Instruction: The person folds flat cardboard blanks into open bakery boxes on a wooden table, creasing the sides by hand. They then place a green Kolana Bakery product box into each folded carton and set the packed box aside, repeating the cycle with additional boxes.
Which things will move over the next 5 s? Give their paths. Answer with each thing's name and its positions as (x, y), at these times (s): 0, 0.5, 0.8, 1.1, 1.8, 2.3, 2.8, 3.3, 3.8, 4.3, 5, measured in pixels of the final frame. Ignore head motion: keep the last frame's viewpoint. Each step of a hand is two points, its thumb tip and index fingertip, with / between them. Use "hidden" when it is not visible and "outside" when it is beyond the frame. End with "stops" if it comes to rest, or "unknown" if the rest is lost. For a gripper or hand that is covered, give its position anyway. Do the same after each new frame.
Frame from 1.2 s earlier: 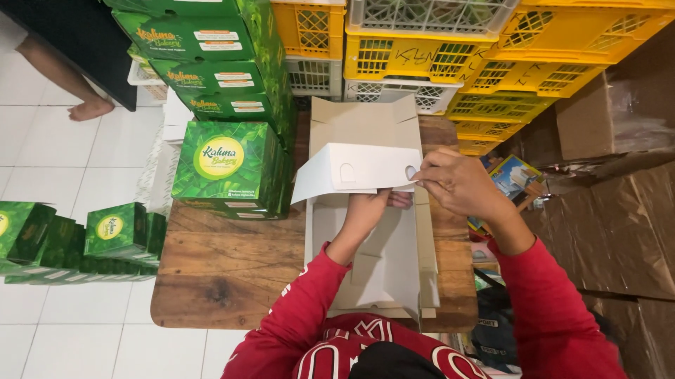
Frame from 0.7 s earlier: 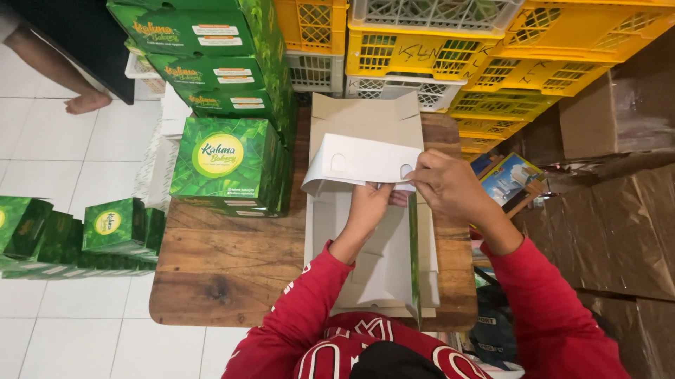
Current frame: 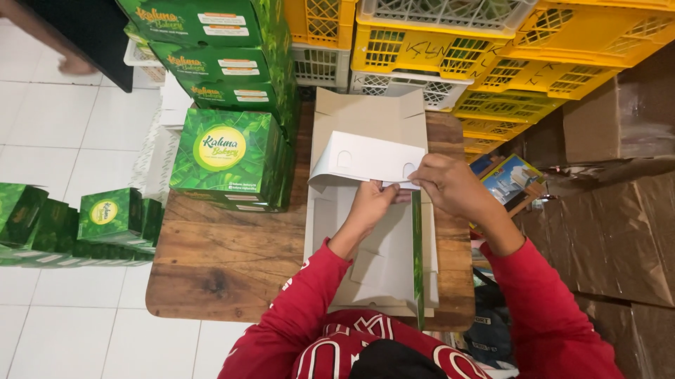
green and white cardboard bakery box blank: (369, 195) (368, 189) (368, 179) (384, 179) (384, 177) (379, 178) (375, 177) (387, 175) (379, 181) (380, 178) (389, 169)
left hand: (398, 185)/(406, 174) (394, 174)/(401, 167) (393, 151)/(398, 143) (425, 205)/(422, 202) (423, 221)/(427, 225) (418, 210)/(419, 216) (412, 211)/(418, 209) (421, 222)/(425, 225) (413, 216)/(418, 221) (415, 218)/(421, 221) (426, 218)/(425, 213)
right hand: (420, 184)/(412, 178) (422, 188)/(400, 182) (417, 224)/(429, 197) (429, 221)/(434, 212) (447, 230)/(444, 225) (439, 229)/(437, 225) (425, 234)/(426, 231) (431, 230)/(438, 229) (428, 237)/(434, 237) (430, 232)/(430, 235) (433, 223)/(441, 219)

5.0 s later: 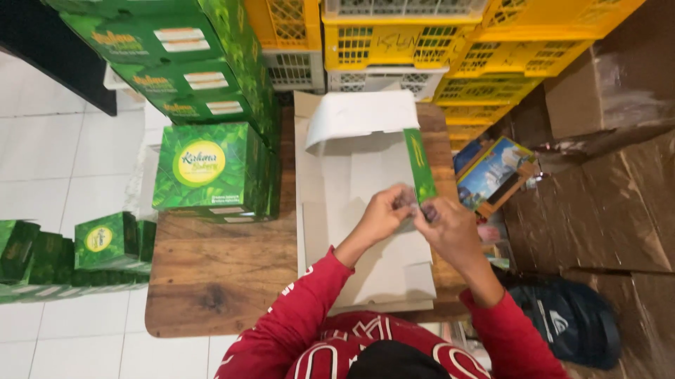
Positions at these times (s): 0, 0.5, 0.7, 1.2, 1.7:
green and white cardboard bakery box blank: (371, 163) (382, 158) (385, 169) (384, 177) (364, 181)
left hand: (412, 209)/(411, 204) (432, 203)/(439, 181) (446, 205)/(455, 192) (394, 190)/(387, 175) (386, 186)/(384, 176)
right hand: (417, 213)/(425, 209) (421, 211)/(426, 177) (455, 167)/(452, 144) (434, 194)/(449, 145) (419, 204)/(423, 196)

